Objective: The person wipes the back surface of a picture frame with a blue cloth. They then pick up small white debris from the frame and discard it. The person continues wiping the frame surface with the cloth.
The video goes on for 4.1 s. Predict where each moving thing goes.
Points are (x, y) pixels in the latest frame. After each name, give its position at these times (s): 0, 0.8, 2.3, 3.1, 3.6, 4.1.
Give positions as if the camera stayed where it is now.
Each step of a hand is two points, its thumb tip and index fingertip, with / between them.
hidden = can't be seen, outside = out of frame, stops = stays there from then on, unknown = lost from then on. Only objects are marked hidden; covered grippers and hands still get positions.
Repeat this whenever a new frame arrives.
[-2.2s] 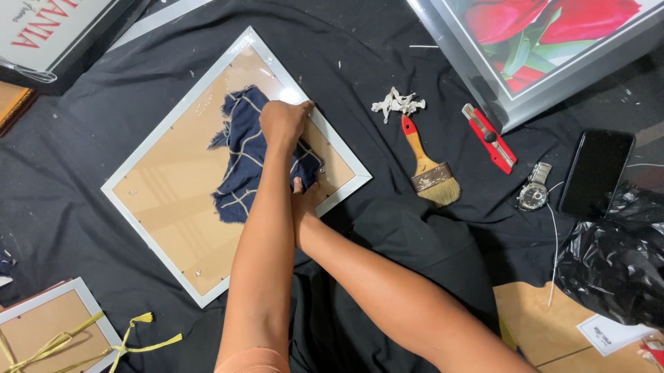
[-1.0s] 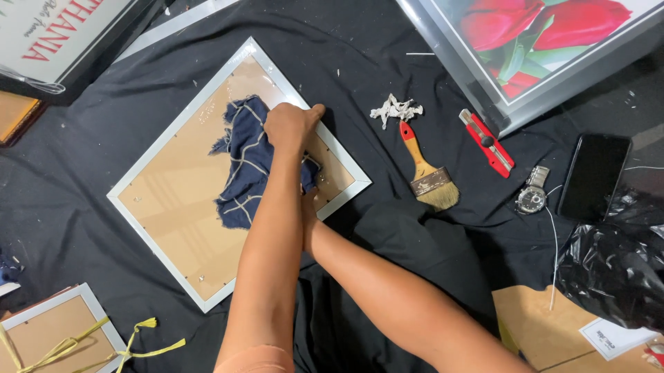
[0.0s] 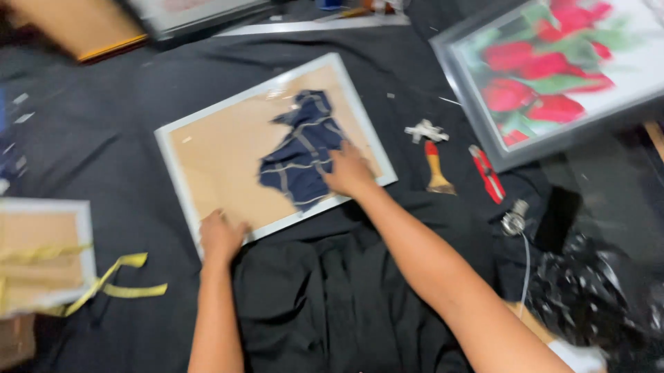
blue checked cloth: (303, 153) (328, 164) (338, 181) stops
left hand: (244, 222)/(220, 212) (237, 224)/(218, 219) (157, 173)/(122, 183) (161, 158)/(140, 170) (159, 161)/(140, 172) (143, 180)/(124, 187)
right hand: (325, 174)/(332, 154) (337, 191)/(345, 165) (332, 68)/(331, 70) outside outside outside

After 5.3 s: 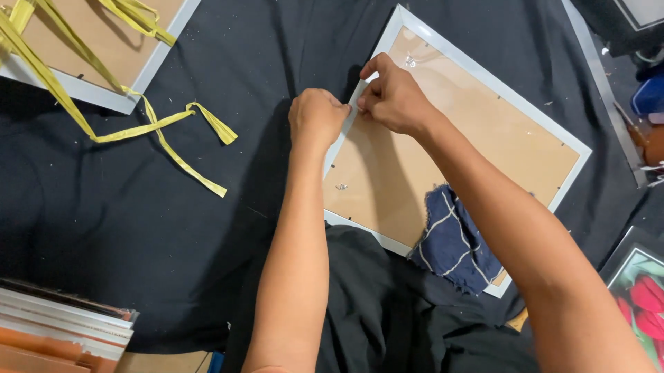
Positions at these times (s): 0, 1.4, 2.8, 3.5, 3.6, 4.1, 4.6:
blue checked cloth: (454, 245) (454, 245) (429, 225) (428, 227) (428, 227) (429, 214) (331, 170)
left hand: (344, 107)/(343, 114) (329, 115)/(343, 121) (323, 226)/(323, 166) (330, 223)/(325, 168) (332, 220)/(325, 169) (329, 211)/(332, 174) (306, 201)/(312, 175)
right hand: (372, 100)/(366, 81) (357, 104)/(366, 90) (369, 255)/(379, 222) (493, 275)/(519, 268) (489, 267)/(521, 263) (454, 239)/(484, 220) (332, 223)/(348, 183)

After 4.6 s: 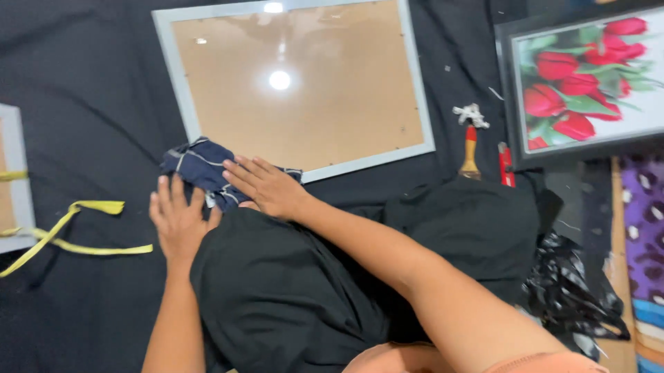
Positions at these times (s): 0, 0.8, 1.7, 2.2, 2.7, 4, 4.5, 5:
blue checked cloth: (213, 171) (379, 137) (383, 91) (208, 146) (376, 68) (203, 49) (378, 132) (221, 150)
left hand: (217, 206)/(201, 185) (230, 195)/(193, 161) (228, 195)/(200, 153) (232, 198)/(196, 170) (230, 188)/(205, 149) (227, 188)/(201, 151) (230, 187)/(203, 150) (224, 197)/(200, 160)
right hand: (238, 207)/(225, 170) (379, 153)/(388, 122) (382, 95)/(406, 73) (221, 166)/(215, 128) (385, 65)/(404, 38) (207, 68)/(211, 25) (384, 152)/(379, 118) (232, 183)/(217, 151)

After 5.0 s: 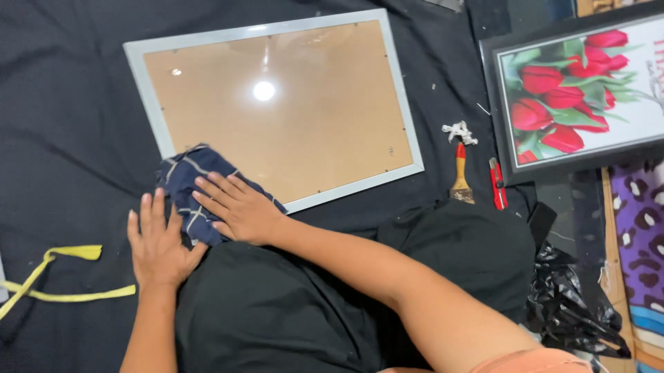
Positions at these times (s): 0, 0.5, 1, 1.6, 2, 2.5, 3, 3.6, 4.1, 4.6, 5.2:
blue checked cloth: (202, 189) (364, 102) (179, 85) (347, 98) (351, 147) (198, 201) (347, 130) (174, 88) (367, 76) (377, 185) (477, 166)
left hand: (207, 237)/(180, 200) (212, 232)/(180, 194) (205, 232)/(174, 194) (204, 230)/(174, 193) (208, 230)/(170, 194) (210, 236)/(154, 193) (214, 234)/(169, 192) (210, 231)/(167, 190) (210, 233)/(166, 189) (212, 228)/(168, 189) (189, 150)/(164, 151)
right hand: (214, 225)/(197, 192) (361, 118)/(383, 94) (182, 107)/(181, 66) (352, 111)/(363, 66) (364, 171)/(357, 132) (224, 244)/(197, 213) (351, 145)/(368, 115) (170, 98)/(170, 55) (362, 88)/(376, 57) (398, 201)/(390, 173) (452, 133)/(463, 111)

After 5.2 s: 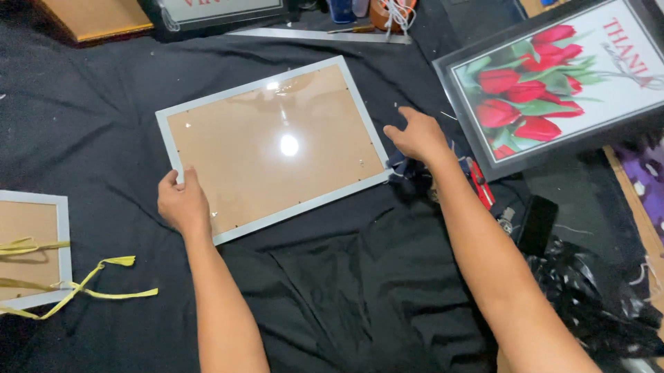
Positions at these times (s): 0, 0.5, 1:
left hand: (189, 170)/(175, 175) (219, 207)/(206, 215) (207, 208)/(202, 211)
right hand: (391, 129)/(405, 112) (360, 122)/(369, 120) (364, 123)/(374, 121)

